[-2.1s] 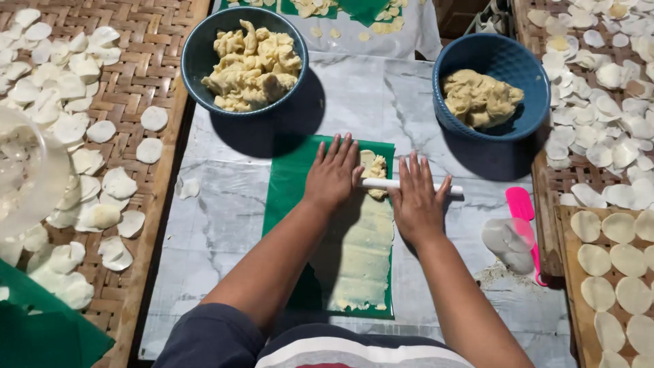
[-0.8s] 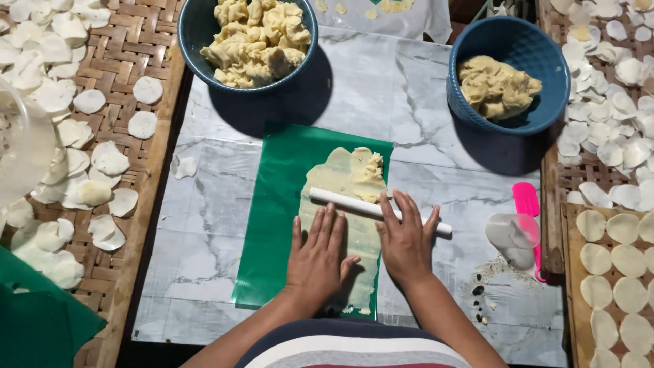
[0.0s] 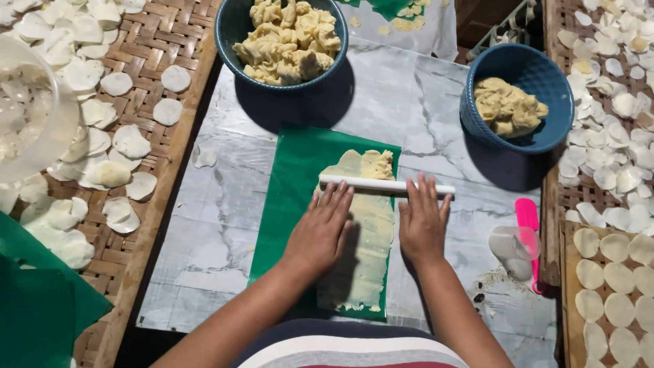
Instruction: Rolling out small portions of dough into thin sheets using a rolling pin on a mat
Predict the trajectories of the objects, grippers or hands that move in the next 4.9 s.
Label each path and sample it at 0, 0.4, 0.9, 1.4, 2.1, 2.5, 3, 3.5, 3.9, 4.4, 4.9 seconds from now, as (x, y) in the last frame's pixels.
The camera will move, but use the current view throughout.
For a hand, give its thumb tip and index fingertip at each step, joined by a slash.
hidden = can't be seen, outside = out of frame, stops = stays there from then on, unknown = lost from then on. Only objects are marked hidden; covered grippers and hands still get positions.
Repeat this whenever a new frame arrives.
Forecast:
white rolling pin: (386, 185) (383, 177) (383, 189) (377, 207) (385, 156) (383, 158) (377, 178) (373, 173) (376, 166) (375, 171) (379, 173)
left hand: (351, 223)/(353, 188) (374, 168)/(362, 140) (372, 187)/(357, 145) (349, 202)/(354, 192) (372, 139)/(364, 112) (353, 148)/(360, 140) (364, 253)/(359, 217) (364, 246)/(356, 207) (358, 192)/(359, 167) (358, 138)/(348, 112) (348, 159)/(347, 130)
right hand: (399, 203)/(408, 179) (385, 175)/(404, 153) (378, 202)/(407, 170) (399, 219)/(398, 205) (394, 145)/(411, 122) (399, 174)/(399, 158) (348, 182)/(378, 146) (349, 163)/(363, 130) (411, 132)/(428, 110) (395, 151)/(412, 131) (405, 162)/(418, 139)

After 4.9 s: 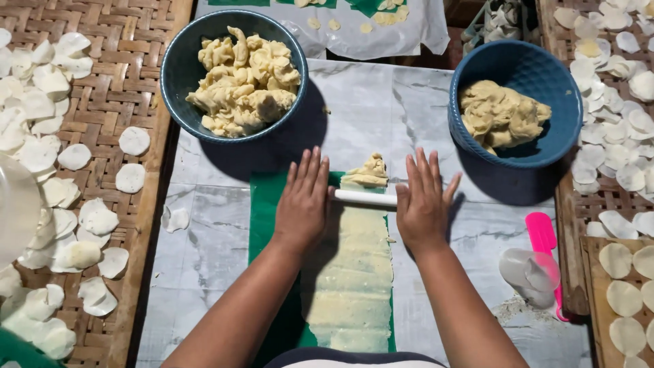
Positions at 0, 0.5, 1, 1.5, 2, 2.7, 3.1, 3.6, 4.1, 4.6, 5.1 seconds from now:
white rolling pin: (368, 198) (369, 177) (366, 189) (366, 182) (366, 197) (363, 176) (362, 186) (363, 196) (361, 191) (353, 217) (356, 188)
left hand: (332, 187)/(327, 156) (345, 138)/(335, 111) (344, 155)/(330, 123) (342, 145)/(328, 111) (328, 207)/(335, 193) (334, 178)/(342, 158) (342, 165)/(336, 140) (336, 180)/(334, 159) (336, 164)/(321, 132) (333, 214)/(331, 183) (338, 161)/(331, 130)
right hand: (396, 182)/(408, 155) (386, 144)/(404, 121) (385, 160)/(404, 134) (377, 153)/(380, 138) (383, 201)/(394, 174) (388, 184)/(385, 156) (380, 177)/(396, 152) (387, 182)/(400, 195) (387, 165)/(407, 138) (378, 228)/(397, 198) (382, 168)/(400, 144)

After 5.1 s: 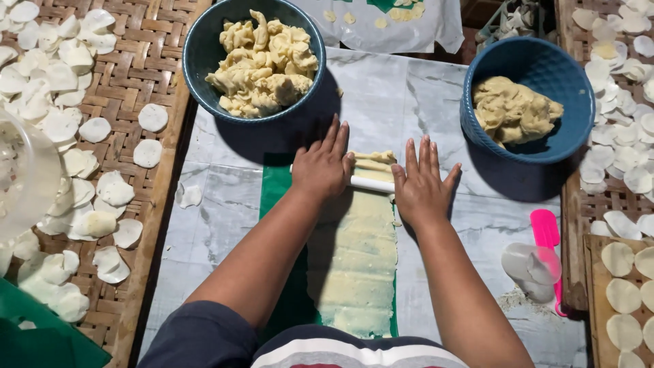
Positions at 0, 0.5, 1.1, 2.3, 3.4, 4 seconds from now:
white rolling pin: (366, 183) (366, 183) (367, 170) (377, 171) (377, 178) (382, 162)
left hand: (349, 156)/(344, 125) (365, 279)/(368, 241) (372, 287)/(368, 238) (349, 233)/(354, 203) (351, 176)/(344, 147) (362, 119)/(353, 91)
right hand: (393, 165)/(411, 142) (356, 175)/(366, 146) (362, 146)/(381, 116) (411, 191)/(404, 171) (402, 185)/(421, 157) (401, 130)/(414, 111)

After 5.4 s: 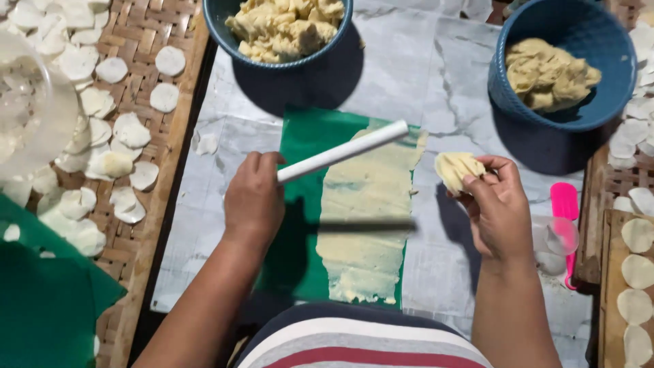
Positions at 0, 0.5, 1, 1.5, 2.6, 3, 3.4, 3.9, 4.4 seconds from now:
white rolling pin: (332, 155) (271, 185) (283, 193) (301, 182) (365, 207) (347, 251) (339, 260) (341, 255) (341, 273)
green plastic mat: (325, 206) (325, 206) (331, 198) (347, 201) (346, 211) stops
thin dough sheet: (366, 213) (366, 213) (369, 202) (392, 203) stops
small lump of dough: (458, 170) (306, 234) (343, 258) stops
left hand: (278, 188)/(280, 164) (264, 231)/(255, 217) (266, 240)/(255, 220) (298, 229)/(290, 211) (331, 241)/(333, 221) (329, 261)/(333, 236) (325, 253)/(319, 217) (327, 241)/(317, 204) (325, 260)/(316, 223)
right hand: (467, 177)/(482, 161) (319, 272)/(325, 235) (412, 262)/(410, 261) (432, 260)/(429, 245) (384, 273)/(386, 277) (376, 236)/(384, 208) (375, 256)/(393, 225) (380, 258)/(398, 226) (379, 265)/(389, 233)

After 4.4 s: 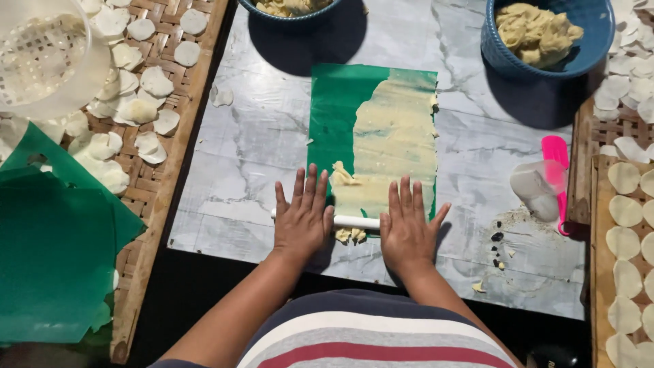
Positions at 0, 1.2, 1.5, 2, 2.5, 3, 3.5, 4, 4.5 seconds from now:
white rolling pin: (347, 221) (355, 209) (354, 181) (351, 170) (352, 211) (357, 214) (355, 207) (352, 222) (356, 214)
left hand: (333, 208)/(324, 173) (317, 203)/(316, 172) (327, 151)/(321, 117) (328, 115)/(314, 84) (318, 220)/(321, 187) (353, 238)/(358, 203) (342, 209)/(350, 197) (345, 220)/(352, 210) (353, 196)/(356, 167)
right hand: (383, 215)/(392, 184) (379, 218)/(396, 193) (384, 168)/(401, 144) (379, 134)/(400, 110) (379, 233)/(386, 200) (369, 233)/(367, 226) (397, 220)/(389, 209) (398, 245)/(385, 216) (385, 204)/(402, 177)

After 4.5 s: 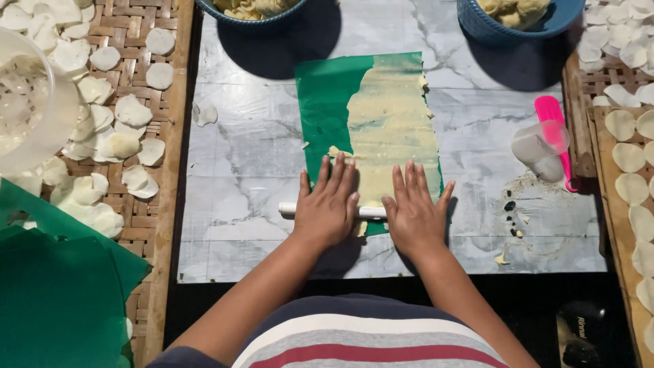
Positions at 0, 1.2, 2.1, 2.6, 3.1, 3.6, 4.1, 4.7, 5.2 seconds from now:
white rolling pin: (360, 212) (359, 186) (365, 229) (366, 186) (356, 142) (359, 152) (366, 160) (365, 157) (360, 156)
green plastic mat: (354, 143) (354, 143) (354, 143) (354, 143) (354, 143) (361, 156) (354, 164) stops
left hand: (355, 195)/(351, 165) (342, 155)/(330, 123) (341, 231)/(336, 196) (323, 190)/(327, 176) (332, 123)/(314, 95) (318, 94)/(306, 87) (326, 139)/(320, 123) (322, 136)/(318, 129) (321, 136)/(317, 128)
right hand: (386, 197)/(397, 167) (406, 150)/(414, 130) (394, 228)/(401, 195) (405, 198)/(400, 181) (373, 124)/(394, 101) (370, 161)/(378, 129) (360, 73)/(363, 70) outside outside

